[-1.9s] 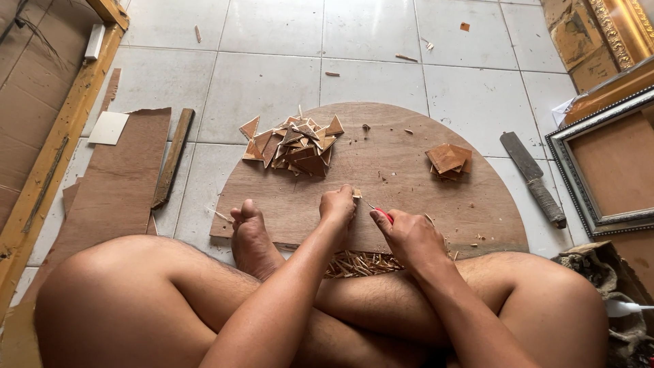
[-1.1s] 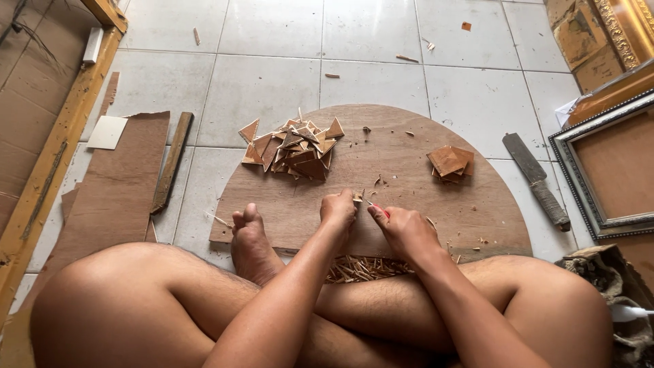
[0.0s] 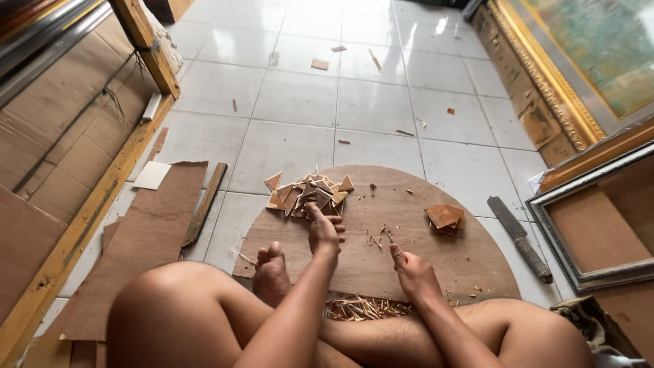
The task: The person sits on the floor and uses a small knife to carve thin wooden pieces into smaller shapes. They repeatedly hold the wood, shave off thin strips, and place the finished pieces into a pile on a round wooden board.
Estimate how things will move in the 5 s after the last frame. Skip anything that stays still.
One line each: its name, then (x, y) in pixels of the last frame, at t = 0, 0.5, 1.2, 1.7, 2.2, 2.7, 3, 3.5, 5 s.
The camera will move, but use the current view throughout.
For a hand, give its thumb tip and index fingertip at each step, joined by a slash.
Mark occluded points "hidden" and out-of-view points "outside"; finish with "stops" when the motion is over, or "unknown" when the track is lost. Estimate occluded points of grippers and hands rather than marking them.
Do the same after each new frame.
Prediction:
red utility knife: (395, 249) (419, 252) (422, 245) (445, 219) (451, 210) (463, 210) (483, 207) (425, 235) (409, 245)
square plywood piece: (441, 215) (441, 215) (441, 215) (428, 214) (431, 210) (433, 208) (415, 228) (390, 235) (398, 234)
left hand: (307, 204)/(344, 222) (379, 255)/(381, 257) (393, 284)/(390, 272) (393, 276)/(376, 247) (466, 317)/(462, 279) (432, 228)/(440, 191) (409, 240)/(425, 213) (377, 252)/(387, 235) (396, 236)/(388, 232)
right hand: (393, 245)/(400, 274) (407, 264)/(411, 263) (409, 258)/(411, 258) (436, 232)/(445, 224) (430, 224)/(453, 223) (450, 217)/(450, 215) (465, 209)/(465, 209) (416, 238)/(413, 248) (407, 255)/(410, 264)

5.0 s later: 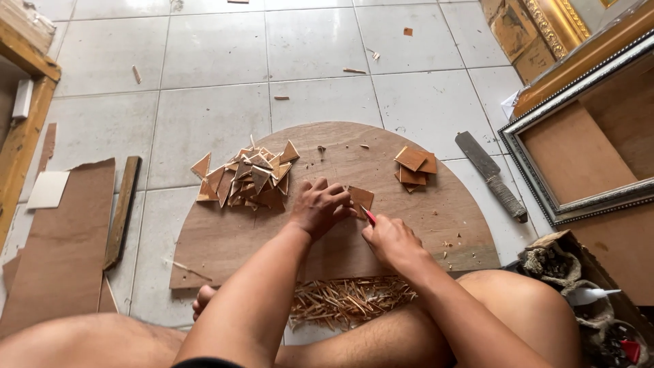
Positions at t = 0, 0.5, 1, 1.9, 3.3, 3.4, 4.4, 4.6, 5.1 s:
red utility knife: (369, 217) (399, 217) (383, 189) (361, 188) (399, 212) (404, 208) (363, 225) (364, 232) (382, 219)
square plywood piece: (359, 201) (361, 204) (358, 192) (356, 185) hidden hidden hidden hidden hidden
left hand: (353, 209)/(343, 206) (352, 216)/(351, 200) (344, 193)/(345, 181) (350, 193)/(342, 193) (343, 222)/(342, 212) (342, 219)/(338, 208) (337, 217)/(337, 217) (335, 221)/(339, 220) (329, 203)/(341, 203)
right hand: (366, 230)/(374, 236) (390, 232)/(392, 245) (373, 194)/(374, 201) (356, 199)/(367, 207) (385, 229)/(392, 227) (392, 228)/(396, 214) (355, 237)/(372, 241) (360, 242)/(374, 246) (358, 224)/(363, 221)

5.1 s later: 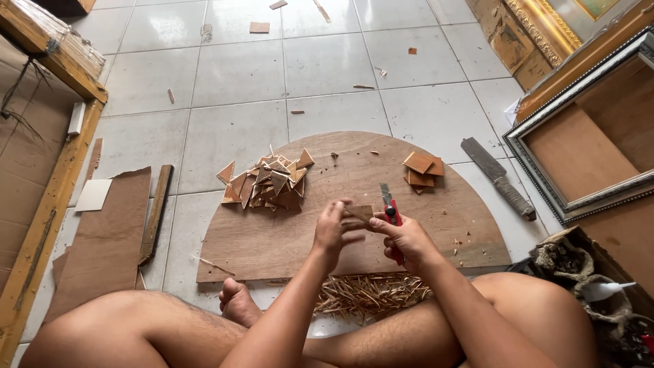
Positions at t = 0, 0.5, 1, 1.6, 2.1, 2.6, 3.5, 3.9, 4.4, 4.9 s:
red utility knife: (391, 215) (370, 231) (369, 237) (365, 233) (368, 232) (360, 225) (390, 221) (386, 216) (370, 232) (369, 233)
plywood triangle half: (360, 213) (343, 220) (342, 219) (342, 217) (342, 217) (340, 219) (358, 228) (360, 217) (343, 214) (345, 216)
left hand: (341, 202)/(352, 202) (343, 215)/(346, 224) (338, 220)/(347, 226) (337, 220)/(347, 227) (337, 218)/(347, 225) (337, 218)/(347, 225) (358, 222)/(353, 234) (365, 224)/(360, 231) (340, 210)/(340, 221) (341, 212)/(342, 222)
right hand: (368, 219)/(374, 218) (361, 233)/(375, 246) (365, 238)/(379, 250) (361, 232)/(375, 248) (363, 233)/(376, 250) (357, 223)/(369, 239) (377, 219)/(384, 247) (366, 217)/(372, 233) (365, 230)/(373, 247) (365, 232)/(376, 248)

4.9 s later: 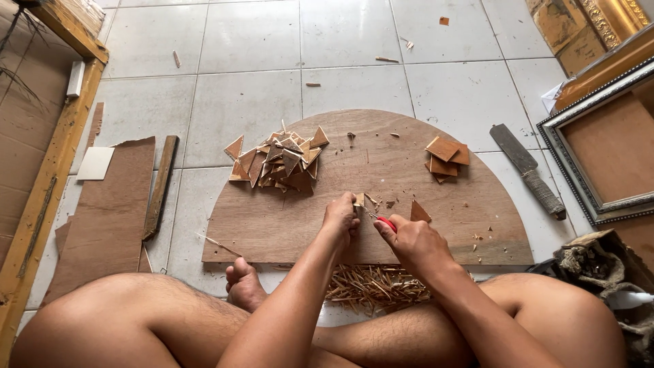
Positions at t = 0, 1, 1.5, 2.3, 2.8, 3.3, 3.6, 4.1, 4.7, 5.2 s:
red utility knife: (384, 222) (386, 220) (387, 217) (401, 195) (428, 200) (462, 188) (477, 188) (485, 182) (444, 181) (411, 195)
plywood triangle half: (359, 200) (363, 202) (364, 203) (374, 209) (299, 164) stops
plywood triangle half: (419, 212) (419, 212) (419, 212) (418, 218) (417, 222) (432, 206) (444, 199) (448, 192) (411, 182) (367, 198)
left hand: (354, 196)/(355, 207) (357, 201)/(359, 208) (357, 199)/(360, 209) (369, 202)/(362, 221) (326, 180)/(318, 185) (406, 214)/(382, 184) (427, 232)/(430, 240) (415, 166)/(404, 135) (426, 232)/(418, 245) (375, 197)/(373, 197)
right hand: (381, 221)/(391, 238) (382, 218)/(394, 240) (382, 216)/(394, 238) (396, 195)/(387, 215) (409, 224)/(426, 212) (430, 195)/(437, 196) (450, 181)/(455, 191) (457, 177)/(461, 182) (426, 185)/(430, 179) (394, 211)/(394, 199)

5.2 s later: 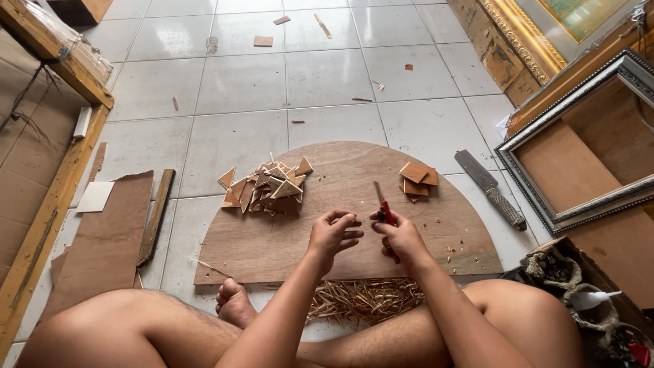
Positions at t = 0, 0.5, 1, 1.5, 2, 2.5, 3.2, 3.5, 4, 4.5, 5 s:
red utility knife: (386, 213) (380, 216) (368, 238) (366, 236) (364, 235) (365, 231) (363, 227) (369, 236) (391, 218) (421, 209) (383, 224)
plywood triangle half: (349, 219) (341, 223) (337, 220) (339, 221) (338, 220) (339, 219) (341, 219) (340, 218) (368, 232) (393, 210) (355, 217)
left hand: (356, 216)/(354, 217) (347, 216)/(351, 231) (342, 219)/(348, 227) (342, 221)/(348, 227) (342, 220)/(348, 226) (343, 221)/(348, 226) (344, 219)/(349, 225) (341, 218)/(348, 226) (370, 223)/(368, 240) (424, 289)/(421, 302) (355, 219)/(354, 229)
right hand: (372, 227)/(372, 217) (363, 215)/(369, 222) (362, 237)/(374, 254) (361, 237)/(373, 252) (359, 234)/(372, 252) (361, 229)/(373, 248) (360, 225)/(372, 241) (365, 235)/(376, 255) (374, 224)/(377, 232) (400, 205)/(407, 218) (367, 229)/(378, 251)

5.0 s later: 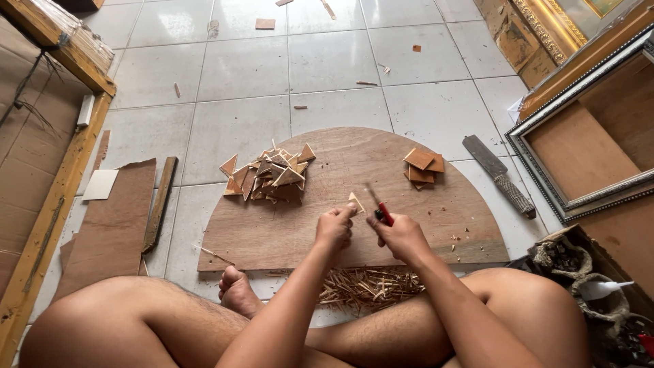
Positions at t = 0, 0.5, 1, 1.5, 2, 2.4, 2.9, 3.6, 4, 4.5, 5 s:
red utility knife: (382, 211) (372, 225) (372, 225) (372, 225) (370, 227) (365, 226) (365, 221) (393, 207) (394, 200) (400, 199) (375, 209)
plywood triangle half: (355, 203) (345, 211) (346, 212) (347, 212) (347, 212) (349, 213) (349, 216) (361, 220) (369, 212) (374, 209) (349, 198)
left hand: (355, 205)/(354, 215) (340, 207)/(340, 217) (340, 209)/(344, 218) (340, 210)/(345, 219) (341, 210)/(345, 217) (341, 211)/(344, 217) (344, 212)/(348, 218) (370, 212)/(359, 219) (376, 218)/(373, 209) (368, 212)/(363, 218) (341, 204)/(344, 218)
right hand: (366, 215)/(377, 237) (367, 224)/(377, 243) (363, 225)/(376, 242) (365, 227)/(376, 241) (364, 226)/(375, 243) (361, 225)/(375, 241) (361, 220)/(374, 234) (385, 225)/(385, 229) (371, 212)/(374, 208) (386, 200)/(385, 212) (365, 208)/(370, 226)

